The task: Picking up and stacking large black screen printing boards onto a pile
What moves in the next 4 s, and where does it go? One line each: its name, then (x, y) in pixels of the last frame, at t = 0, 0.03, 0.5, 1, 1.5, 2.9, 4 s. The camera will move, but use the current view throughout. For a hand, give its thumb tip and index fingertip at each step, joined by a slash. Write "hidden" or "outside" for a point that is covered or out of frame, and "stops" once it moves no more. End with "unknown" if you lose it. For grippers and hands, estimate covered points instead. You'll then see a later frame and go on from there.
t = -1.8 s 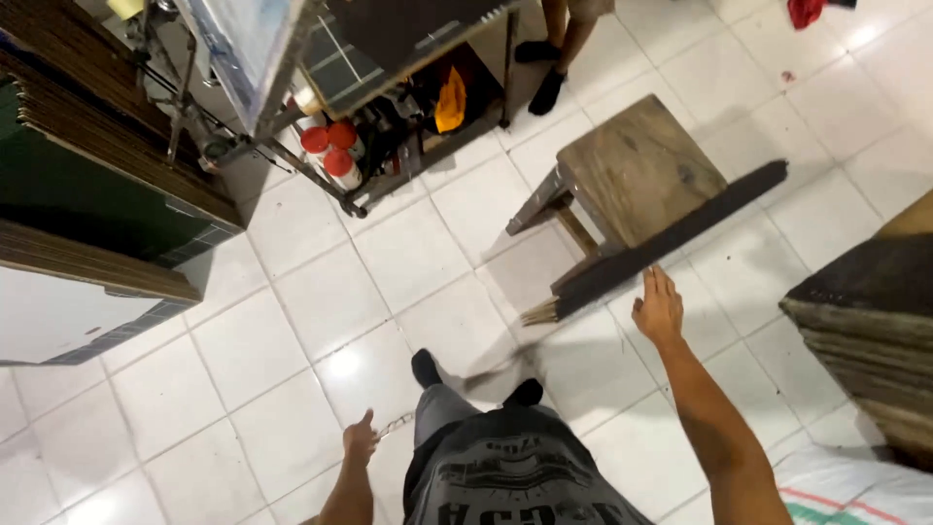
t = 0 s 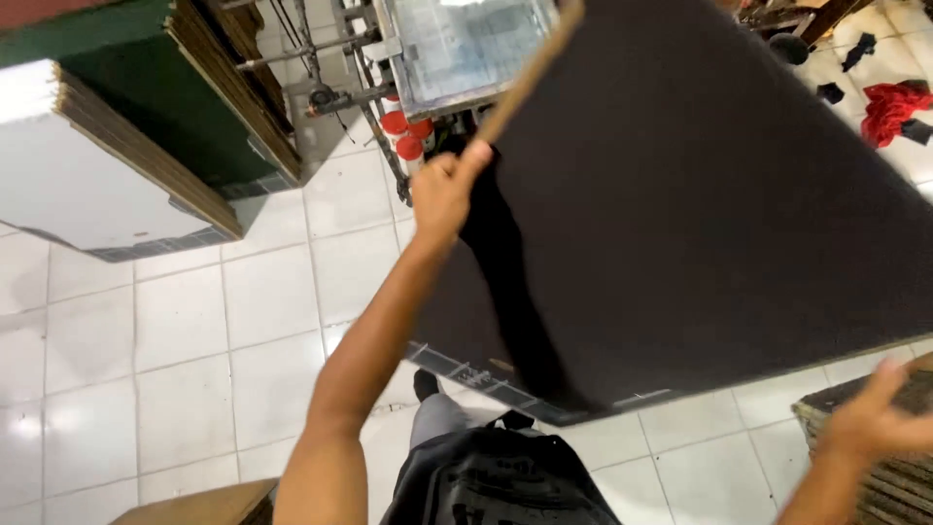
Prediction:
large black printing board with white grid: (663, 219) (665, 219) (662, 229) (650, 248) (621, 256) (594, 70) (531, 13)
large black printing board with white grid: hidden hidden hidden hidden hidden (716, 295) (698, 292)
left hand: (484, 147)/(460, 186) (475, 131)/(448, 173) (466, 11)/(454, 21) (405, 318)/(442, 319) (408, 276)/(424, 284) (417, 193)/(424, 209) (409, 381)/(403, 399)

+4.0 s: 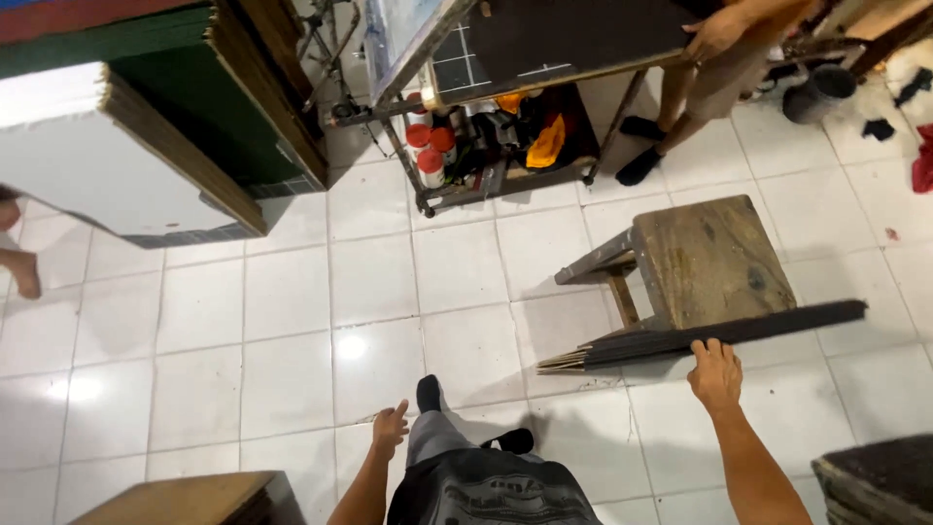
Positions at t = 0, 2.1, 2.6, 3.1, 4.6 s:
large black printing board with white grid: (714, 335) (382, 388) (570, 235) (641, 216) (572, 17)
left hand: (408, 395)/(401, 413) (468, 200)/(477, 224) outside/(376, 21) (268, 241)/(266, 243) (413, 189)/(425, 205)

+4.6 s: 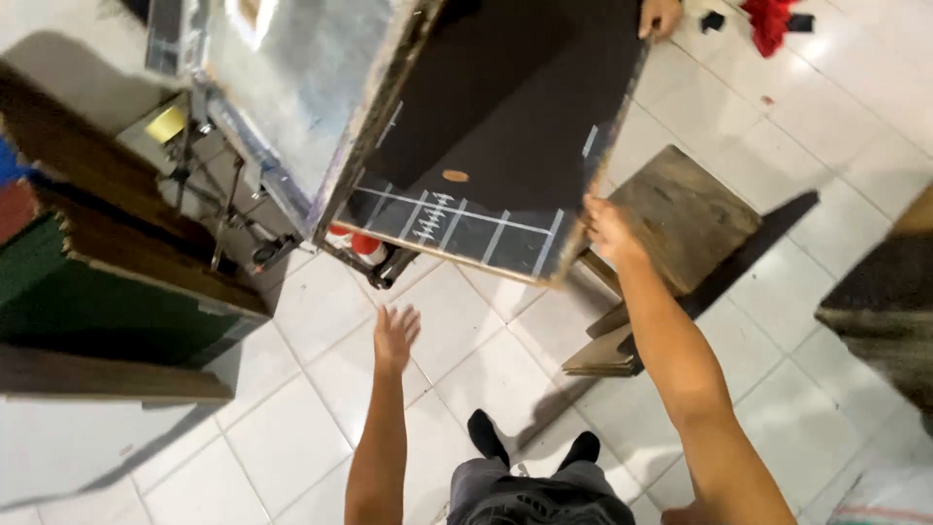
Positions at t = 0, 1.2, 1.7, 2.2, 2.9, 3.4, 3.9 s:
large black printing board with white grid: (503, 131) (609, 73) stops
large black printing board with white grid: hidden (685, 297) (698, 293) (692, 326) (642, 365) (606, 250) (598, 240)
left hand: (380, 305)/(396, 309) (468, 444)/(468, 454) (494, 484)/(487, 489) (474, 467)/(473, 477) (487, 368)/(473, 389) (415, 195)/(407, 218) (415, 190)/(389, 194)
right hand: (583, 197)/(585, 204) (672, 338)/(674, 300) (678, 313)/(675, 309) (700, 322)/(700, 332) (726, 319)/(757, 310) (775, 387)/(792, 375) (747, 390)/(731, 389)

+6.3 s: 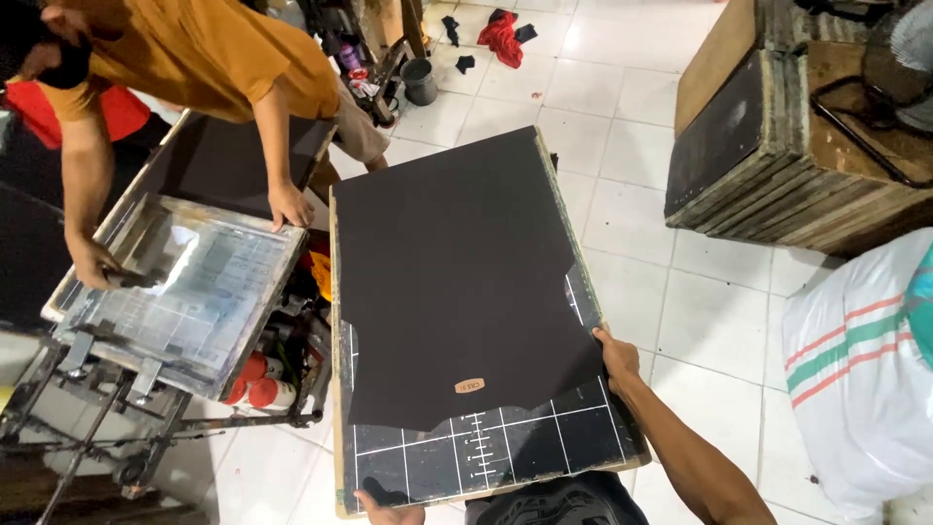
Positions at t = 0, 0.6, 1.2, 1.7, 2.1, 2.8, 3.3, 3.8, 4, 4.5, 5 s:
large black printing board with white grid: (464, 314) (450, 309) (427, 316) (386, 301) (335, 276) (226, 203) stops
large black printing board with white grid: hidden hidden hidden hidden hidden (526, 265) (526, 270) (530, 270) (530, 272) (559, 290) (552, 344)
left hand: (357, 485)/(390, 491) (356, 490)/(384, 504) (347, 484)/(379, 455) (323, 473)/(359, 480) (276, 447)/(307, 419) (400, 396)/(432, 388) unknown
right hand: (594, 331)/(598, 349) (596, 330)/(604, 347) (592, 322)/(602, 338) (572, 314)/(583, 324) (500, 281)/(523, 292) (456, 274)/(464, 264) (524, 298)/(519, 275) (523, 282)/(517, 280) (526, 284)/(515, 277) (552, 304)/(558, 311) (547, 317)/(552, 309)

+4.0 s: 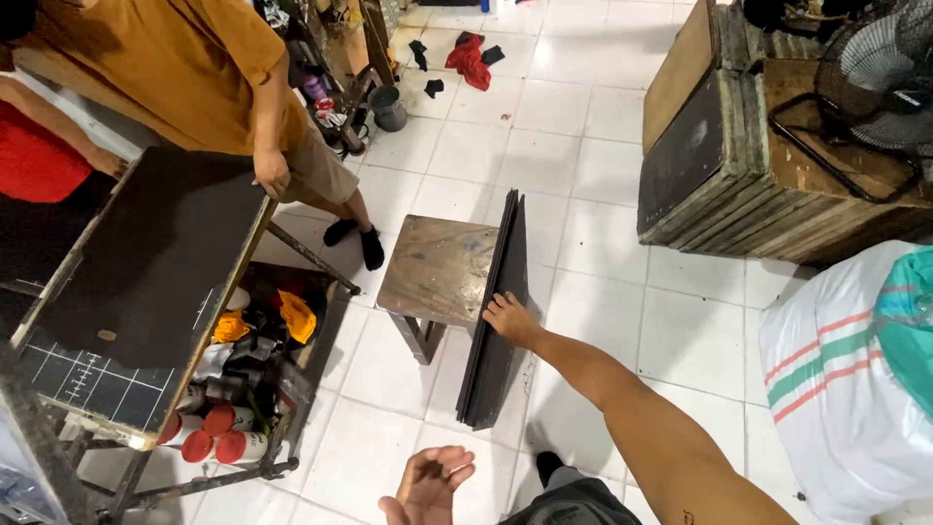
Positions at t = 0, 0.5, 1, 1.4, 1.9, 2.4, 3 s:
large black printing board with white grid: (500, 309) (533, 322) (524, 390) (479, 381) (417, 283) (467, 287) (408, 350)
left hand: (380, 502)/(441, 455) (373, 519)/(402, 505) (431, 500)/(406, 483) (348, 446)/(359, 444) (173, 310)/(205, 315) (244, 515)/outside outside/(377, 504)
right hand: (497, 320)/(486, 314) (527, 335)/(534, 343) (519, 357)/(523, 349) (509, 301)/(508, 276) (662, 336)/(660, 359) (637, 339)/(631, 346) (578, 337)/(585, 344)

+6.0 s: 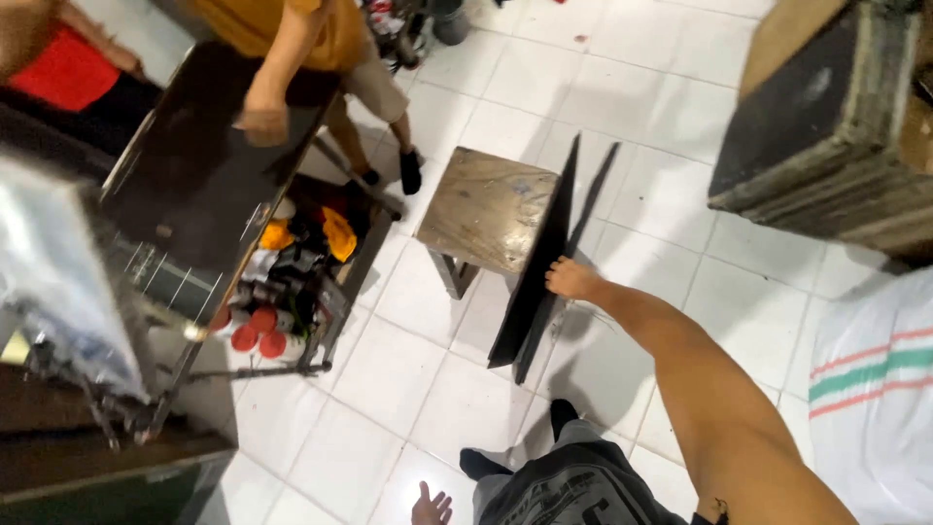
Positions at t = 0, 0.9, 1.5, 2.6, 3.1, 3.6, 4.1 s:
large black printing board with white grid: (566, 262) (545, 240) (569, 263) (434, 218) (498, 241) (399, 249) (291, 196)
left hand: (418, 480)/(433, 493) (444, 510)/(459, 521) (444, 493)/(459, 501) (272, 255)/(274, 279) (321, 457)/(345, 455) (281, 424)/(320, 394) (299, 392)/(330, 382)
right hand: (553, 283)/(555, 287) (548, 247)/(539, 247) (552, 269)/(560, 273) (688, 307)/(676, 316) (658, 305)/(651, 320) (518, 264)/(536, 278) (382, 219)/(390, 224)

